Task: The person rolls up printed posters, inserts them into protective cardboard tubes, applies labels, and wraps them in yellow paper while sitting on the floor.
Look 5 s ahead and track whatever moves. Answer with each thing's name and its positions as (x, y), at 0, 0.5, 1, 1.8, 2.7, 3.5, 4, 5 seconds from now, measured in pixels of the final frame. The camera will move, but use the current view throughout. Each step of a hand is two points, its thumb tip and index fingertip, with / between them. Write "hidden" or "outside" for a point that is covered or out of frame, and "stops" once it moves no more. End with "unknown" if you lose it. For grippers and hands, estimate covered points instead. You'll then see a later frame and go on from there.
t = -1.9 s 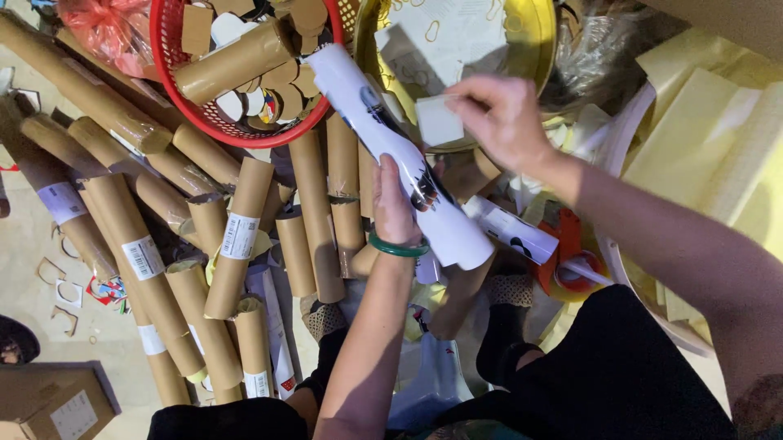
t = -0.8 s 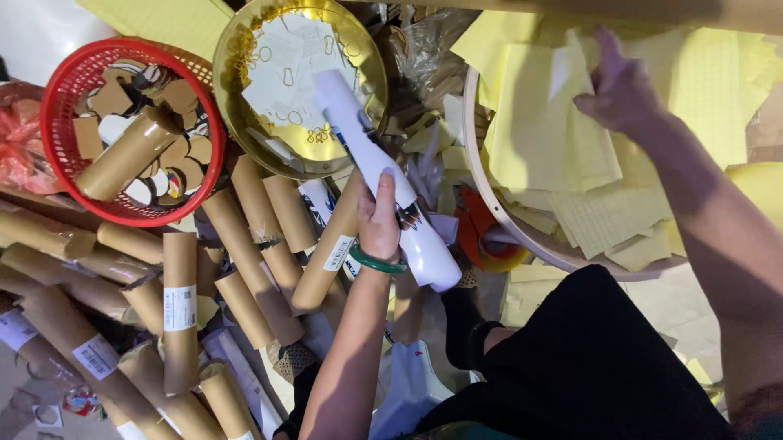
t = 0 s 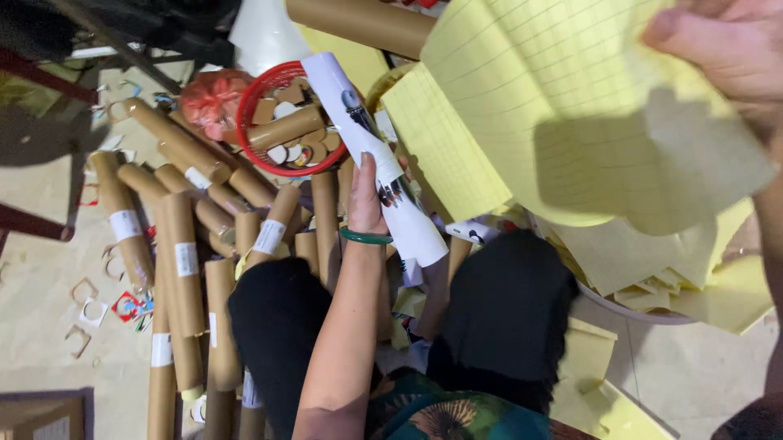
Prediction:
rolled cartoon-print poster: (373, 161) (327, 200) (345, 261) (332, 259) (319, 281) (350, 295) (374, 296) (415, 287)
yellow grid paper sheet: (575, 116) (523, 120) (379, 255) (381, 273) (336, 308) (378, 266) (393, 256) (415, 253)
yellow paper offcut: hidden hidden hidden hidden (590, 286) (523, 325) (523, 325) hidden
small white paper square: (383, 165) (344, 207) hidden hidden hidden hidden hidden (403, 258)
left hand: (367, 154)/(385, 146) (318, 200)/(329, 188) (325, 276)/(306, 233) (354, 270)/(343, 218) (339, 284)/(304, 242) (360, 301)/(360, 261) (387, 316)/(391, 270) (285, 294)/(274, 279)
right hand: (646, 28)/(618, 34) (629, 50)/(647, 40) (422, 250)/(388, 209) (447, 176)/(453, 179) (569, 239)/(554, 225) (456, 164)/(454, 159) (477, 163)/(477, 155) (460, 299)/(458, 295)

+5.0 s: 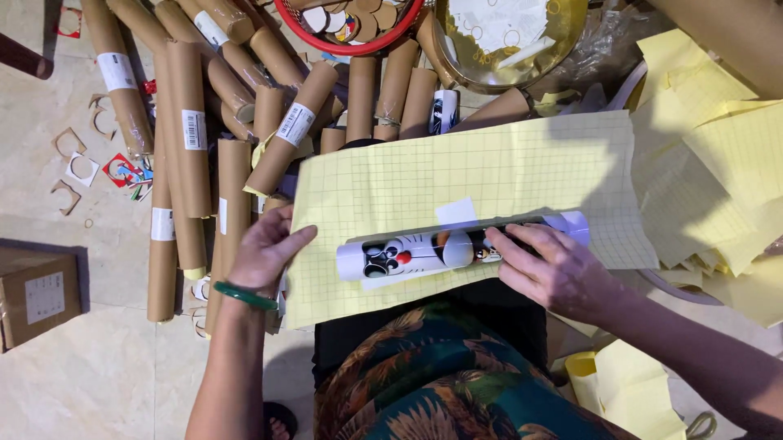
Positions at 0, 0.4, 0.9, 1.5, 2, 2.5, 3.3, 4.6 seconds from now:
rolled cartoon-print poster: (462, 247) (429, 218) hidden hidden hidden hidden hidden hidden
yellow grid paper sheet: (465, 208) (448, 197) (432, 210) (432, 208) (385, 111) (300, 92) (275, 88) (196, 54)
labelled cardboard tube: (492, 115) (492, 115) (492, 115) (492, 115) (492, 115) (492, 115) (492, 115) (385, 150)
left hand: (313, 228)/(299, 207) (295, 232)/(271, 222) (395, 213)/(395, 197) (435, 247)/(406, 201) (385, 81)/(393, 62) (252, 49)/(272, 60) (267, 66)/(284, 77) (277, 65)/(283, 69)
right hand: (512, 270)/(510, 264) (496, 234)/(487, 209) (476, 236)/(469, 199) (474, 243)/(470, 190) (394, 108)/(382, 62) (366, 128)/(338, 80) (380, 118)/(381, 109) (370, 178)/(376, 133)

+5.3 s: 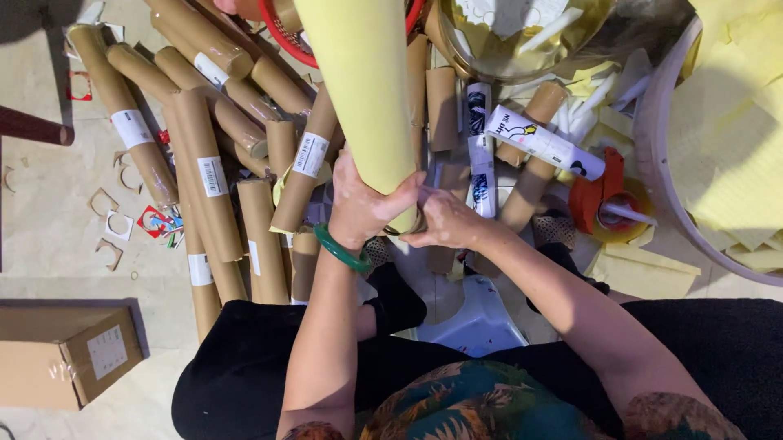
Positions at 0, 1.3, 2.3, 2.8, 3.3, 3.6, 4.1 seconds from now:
yellow grid paper sheet: (365, 86) hidden (409, 234) (419, 222) (425, 229) (432, 240) (434, 198)
labelled cardboard tube: (409, 224) hidden hidden (429, 234) (433, 241) (442, 248) (420, 181)
left hand: (419, 177)/(397, 152) (435, 240)/(413, 203) (449, 241)/(416, 200) (446, 233)/(407, 196) (417, 233)/(415, 203) (427, 235)/(422, 210) (307, 219)/(303, 199)
right hand: (404, 240)/(401, 196) (413, 299)/(361, 254) (421, 247)/(420, 238) (428, 238)/(405, 201) (428, 237)/(413, 208) (429, 240)/(421, 221) (430, 193)/(401, 181)

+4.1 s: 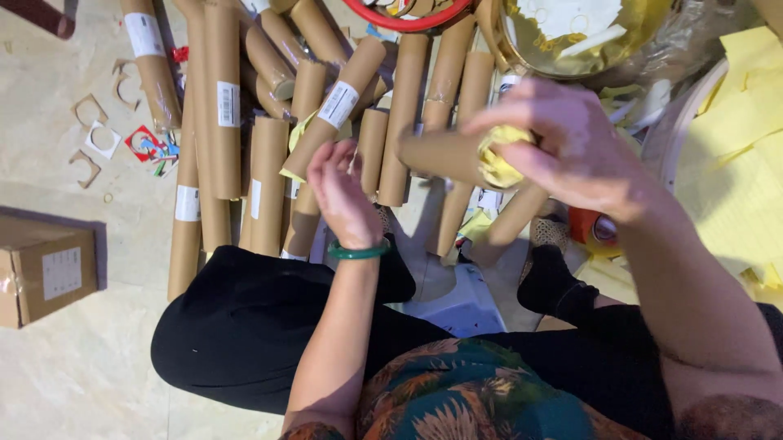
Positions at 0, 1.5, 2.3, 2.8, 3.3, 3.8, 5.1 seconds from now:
labelled cardboard tube: (455, 156) (274, 52) stops
brown cardboard tube: (509, 222) (544, 194) (428, 119) (419, 123) stops
rolled white poster with duck and lettering: hidden (606, 150) (457, 77) stops
rolled blue tiger poster: (508, 86) (508, 86) (515, 124) (502, 134) (500, 145) (479, 153) (497, 211)
white barcode shipping label: (504, 141) (504, 141) (496, 147) (491, 152) (488, 152) (475, 157) (427, 142)
left hand: (344, 164)/(341, 144) (503, 250)/(491, 216) (434, 187)/(412, 169) (452, 169)/(431, 148) (458, 178)/(464, 187) (444, 178)/(451, 193) (429, 139)/(436, 138)
right hand: (498, 150)/(473, 131) (591, 148)/(606, 149) (489, 110)/(510, 96) (489, 154)/(488, 136) (481, 148)/(469, 139) (482, 148)/(482, 149) (465, 156)/(464, 157)

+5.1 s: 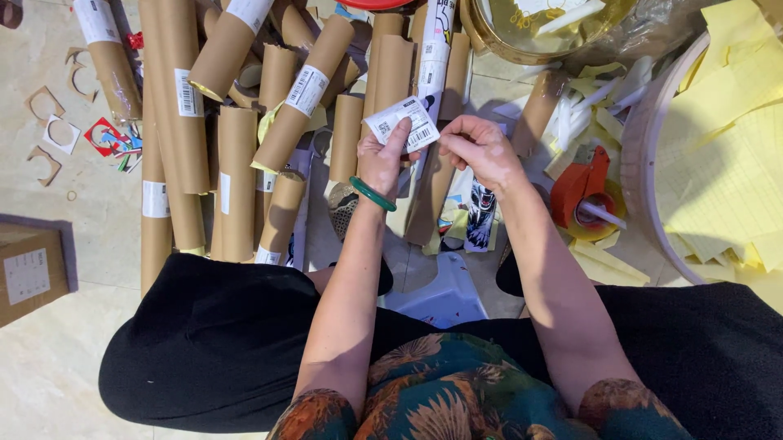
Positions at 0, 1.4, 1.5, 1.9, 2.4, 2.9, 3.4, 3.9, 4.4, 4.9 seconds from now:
brown cardboard tube: (391, 98) (391, 98) (391, 98) (391, 98) (391, 98) (391, 109) (428, 117) (388, 111) stops
rolled blue tiger poster: (482, 208) (482, 208) (482, 208) (482, 208) (482, 208) (482, 208) (482, 208) (489, 183) (471, 142) (429, 107)
white barcode shipping label: (403, 125) (429, 130) (422, 132) (388, 119) (403, 145) (402, 143) (418, 145) (374, 132) stops
label backing paper: hidden (453, 110) (448, 106) (533, 102) hidden hidden hidden hidden hidden hidden
left hand: (406, 121)/(413, 120) (413, 134)/(411, 134) (390, 132)/(391, 133) (399, 131)/(402, 133) (419, 178)/(410, 158) (399, 175)/(364, 145) (420, 146)/(416, 148) (415, 152)/(407, 134) (462, 140)/(467, 134) (410, 95)/(421, 98)
right hand: (444, 139)/(443, 141) (450, 136)/(453, 134) (472, 129)/(473, 128) (481, 115)/(473, 116) (437, 110)/(419, 121) (417, 134)/(419, 123) (420, 126)/(425, 114) (472, 181)/(503, 139) (477, 147)/(485, 131) (467, 188)/(476, 181)

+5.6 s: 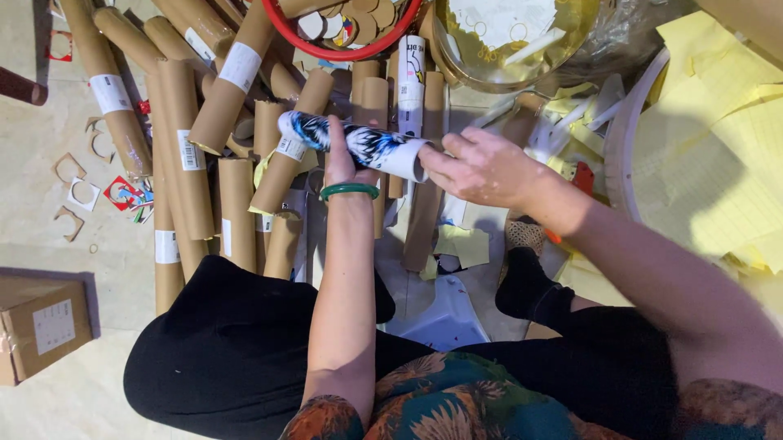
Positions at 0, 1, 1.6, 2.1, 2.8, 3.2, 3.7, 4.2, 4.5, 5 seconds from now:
rolled blue tiger poster: (355, 145) (332, 126) (379, 112) (384, 118) (388, 117) (390, 117) (387, 118) (387, 121) (390, 119) (423, 110)
small white paper square: hidden hidden hidden hidden hidden hidden hidden hidden (453, 18) (423, 106)
left hand: (329, 117)/(353, 118) (331, 120)/(335, 121) (383, 118)/(379, 119) (391, 123)/(384, 122) (394, 119)/(391, 121) (397, 119)/(394, 121) (396, 118)/(391, 121) (396, 120)/(391, 123) (398, 119)/(393, 122) (397, 99)/(427, 93)
right hand: (445, 173)/(434, 159) (478, 64)/(478, 59) (503, 20)/(507, 6) (477, 32)/(495, 20) (470, 41)/(469, 36) (443, 37)/(450, 15) (449, 37)/(456, 25) (454, 36)/(452, 28) (456, 31)/(449, 21) (449, 119)/(441, 106)

